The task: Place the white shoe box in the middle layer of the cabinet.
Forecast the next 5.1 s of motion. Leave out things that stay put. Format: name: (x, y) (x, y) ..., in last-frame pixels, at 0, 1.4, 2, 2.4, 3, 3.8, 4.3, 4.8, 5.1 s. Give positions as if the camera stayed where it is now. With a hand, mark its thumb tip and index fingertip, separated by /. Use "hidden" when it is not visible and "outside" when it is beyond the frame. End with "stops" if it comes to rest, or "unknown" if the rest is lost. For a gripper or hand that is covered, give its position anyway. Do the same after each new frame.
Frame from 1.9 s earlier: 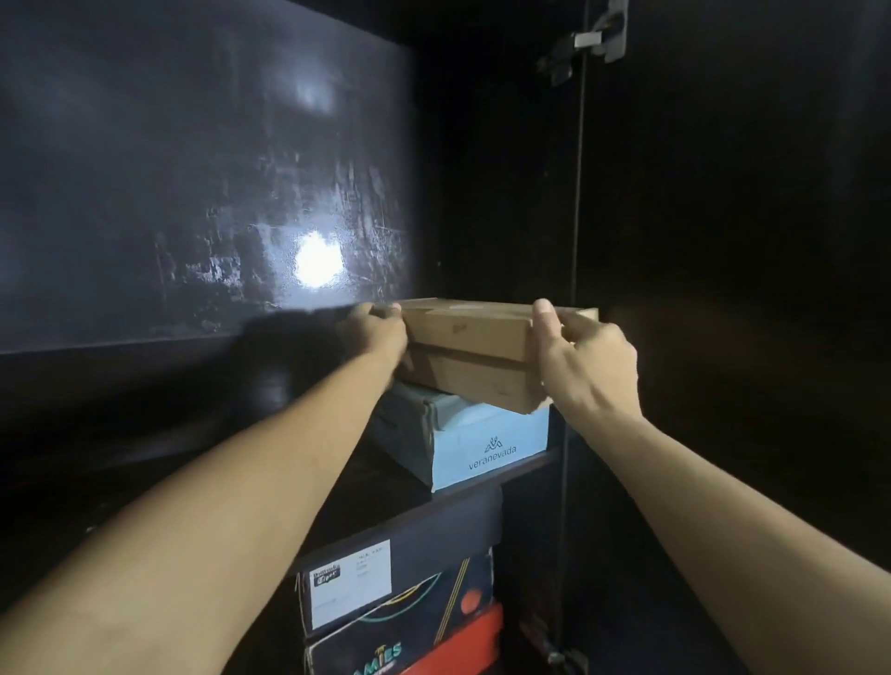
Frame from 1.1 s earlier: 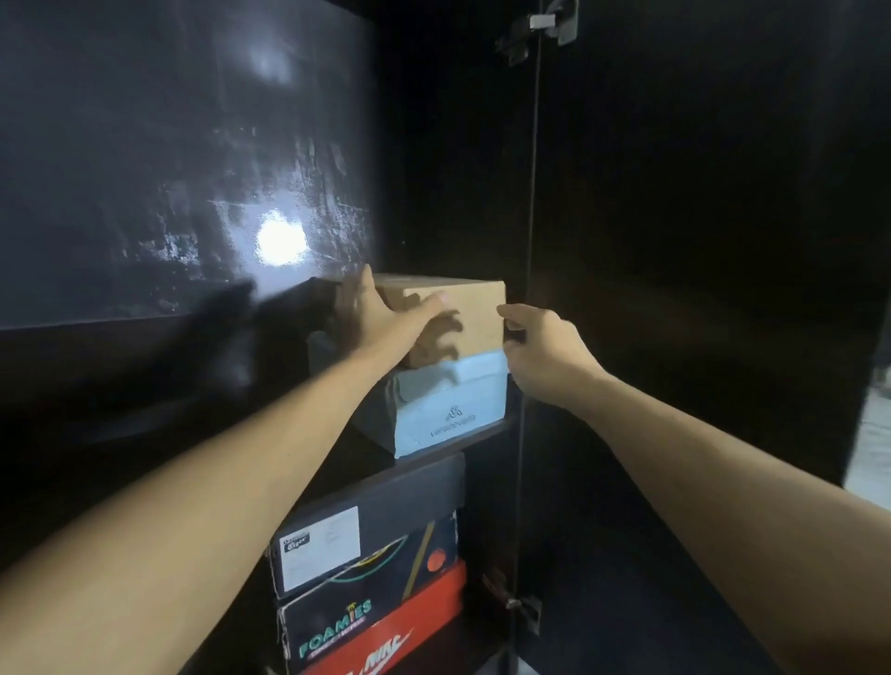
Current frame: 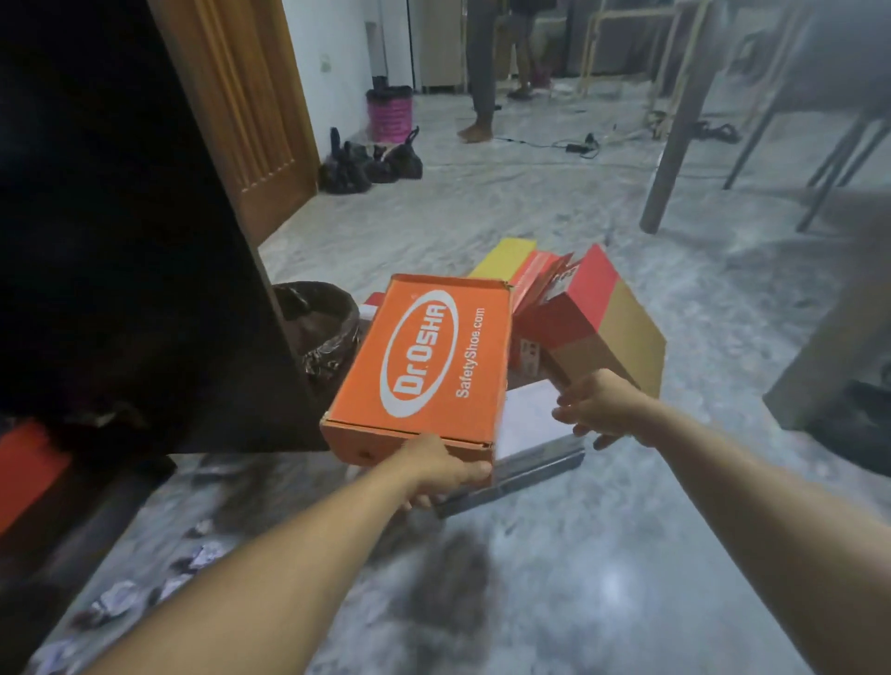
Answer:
white patterned Skechers shoe box: (526, 443) (575, 486) (629, 537) (659, 570) (682, 597) (769, 490) (394, 215) outside hidden
orange Dr.OSHA shoe box: (422, 369) (457, 370) (454, 401) (454, 432) (454, 432) (454, 432) (454, 432) (454, 432) hidden
left hand: (497, 464)/(462, 482) (508, 516)/(488, 481) (546, 488)/(527, 509) (586, 517)/(562, 534) (598, 548)/(563, 535) (638, 466)/(619, 424) (212, 210)/(219, 201) unknown
right hand: (557, 416)/(560, 415) (603, 492)/(659, 445) (696, 571)/(738, 514) (766, 571)/(804, 587) (775, 592)/(813, 597) outside (544, 148)/(605, 94) outside unknown

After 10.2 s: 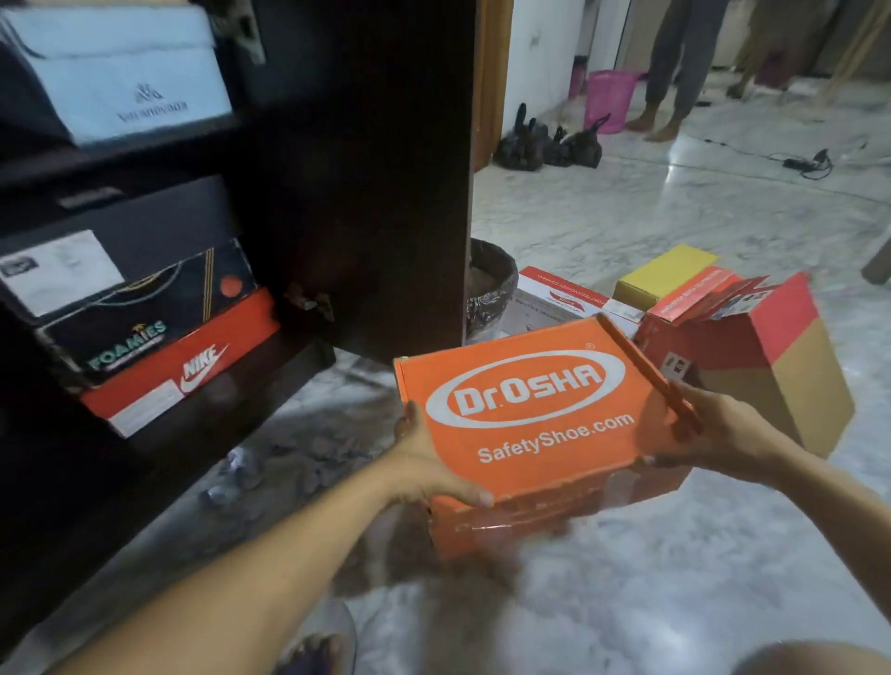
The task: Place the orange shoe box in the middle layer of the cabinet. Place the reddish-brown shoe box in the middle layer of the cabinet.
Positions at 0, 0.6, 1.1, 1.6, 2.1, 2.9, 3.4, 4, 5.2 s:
orange Dr.OSHA shoe box: (540, 425) (58, 271) hidden hidden hidden hidden hidden hidden hidden
left hand: (499, 500)/(436, 384) (164, 438)/(170, 252) outside outside outside outside (272, 258)/(256, 230) (605, 345)/(582, 339) (702, 348)/(673, 336)
right hand: (646, 463)/(656, 407) (510, 315)/(529, 210) (131, 146)/(187, 58) outside outside outside (380, 218)/(387, 194) (697, 332)/(703, 334) (781, 472)/(801, 462)

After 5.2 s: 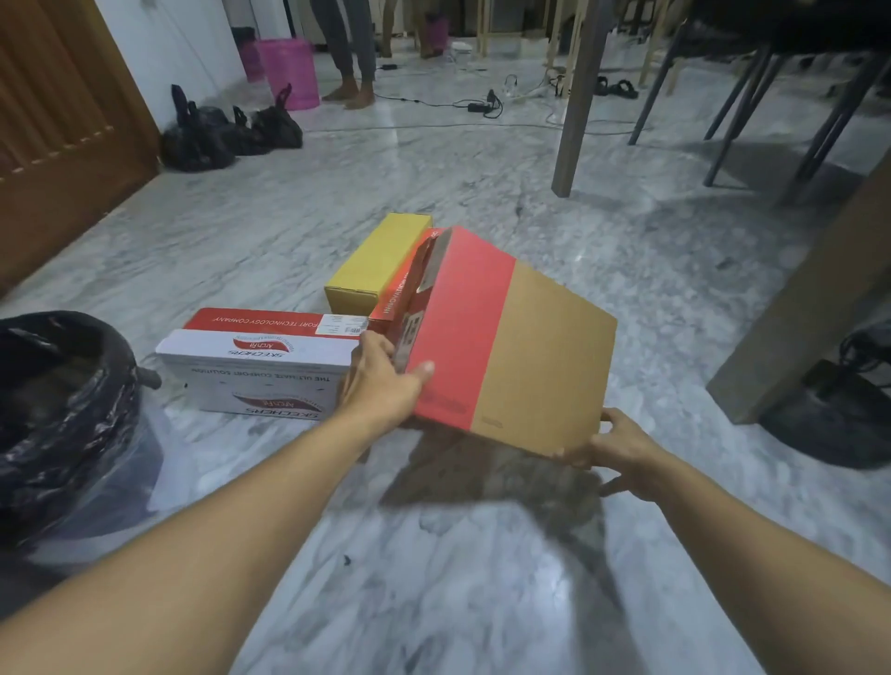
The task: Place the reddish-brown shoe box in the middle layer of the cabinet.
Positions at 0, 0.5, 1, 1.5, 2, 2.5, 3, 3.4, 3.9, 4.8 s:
red and brown shoe box: (504, 345) (478, 444) (469, 482) (454, 474) (359, 668) hidden hidden hidden hidden hidden
left hand: (428, 360)/(392, 354) (380, 423)/(381, 440) (321, 420)/(370, 465) (306, 425)/(334, 443) (144, 579)/(196, 526) unknown
right hand: (567, 462)/(579, 431) (587, 377)/(583, 442) (590, 477)/(556, 434) (571, 373)/(540, 394) (542, 533)/(522, 494) unknown

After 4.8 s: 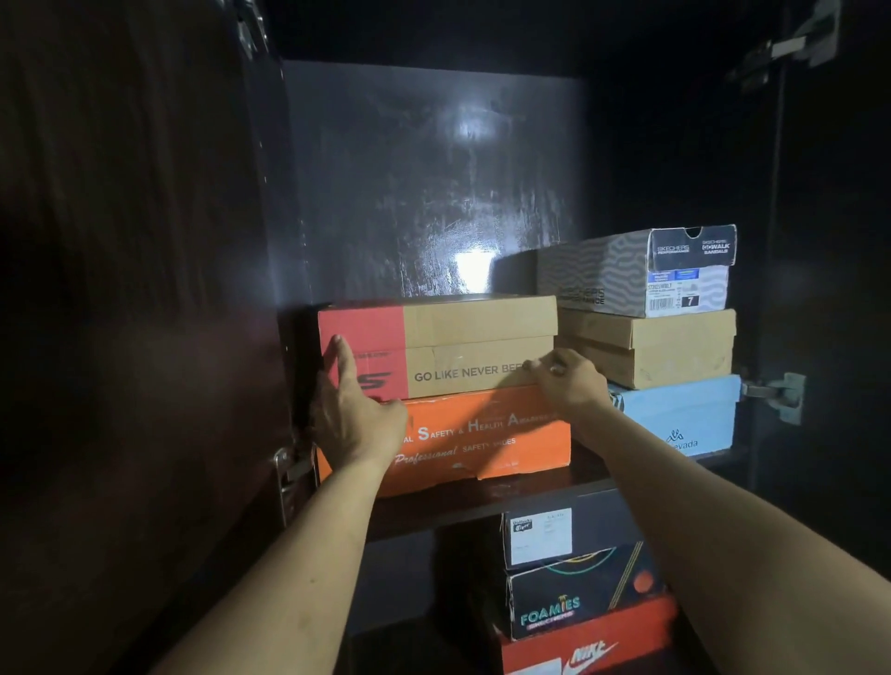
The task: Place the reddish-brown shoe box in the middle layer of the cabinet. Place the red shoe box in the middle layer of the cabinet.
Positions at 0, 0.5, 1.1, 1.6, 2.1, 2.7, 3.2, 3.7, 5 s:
left hand: (389, 401)/(330, 333) (504, 418)/(455, 375) outside outside outside outside outside outside outside
right hand: (534, 359)/(539, 367) (636, 384)/(648, 376) outside unknown

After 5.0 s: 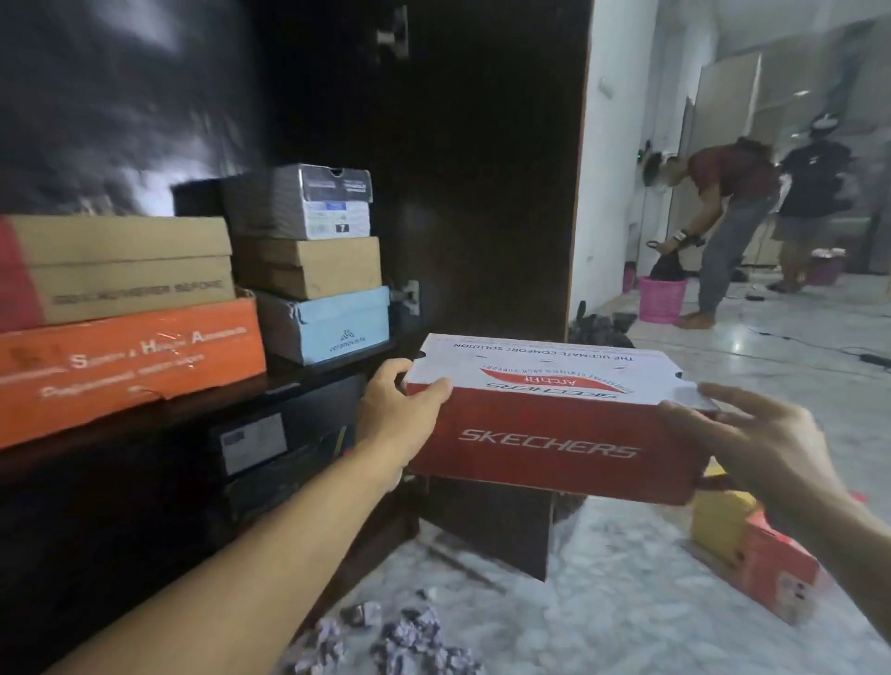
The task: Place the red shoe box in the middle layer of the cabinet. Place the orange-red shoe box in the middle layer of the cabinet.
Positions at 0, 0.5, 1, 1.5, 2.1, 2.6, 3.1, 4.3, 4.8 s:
red Skechers shoe box with white lid: (553, 415) (308, 246) (102, 108) (47, 120) (33, 130) (63, 145) hidden hidden hidden
orange-red Skechers Performance shoe box: (782, 564) (782, 564) (782, 564) (782, 564) (782, 564) (782, 564) (782, 564) (815, 565) (831, 603)
left hand: (443, 370)/(423, 359) (165, 202)/(127, 176) outside outside (10, 121)/outside (428, 299)/(408, 283) (668, 449)/(649, 424) (754, 537)/(739, 536) (751, 547)/(746, 548)
right hand: (663, 408)/(689, 386) (416, 228)/(449, 219) (228, 76)/(271, 82) (203, 121)/(214, 105) (226, 172)/(227, 142) (469, 268)/(471, 263) (733, 426)/(740, 423) (798, 631)/(769, 579) (888, 604)/outside

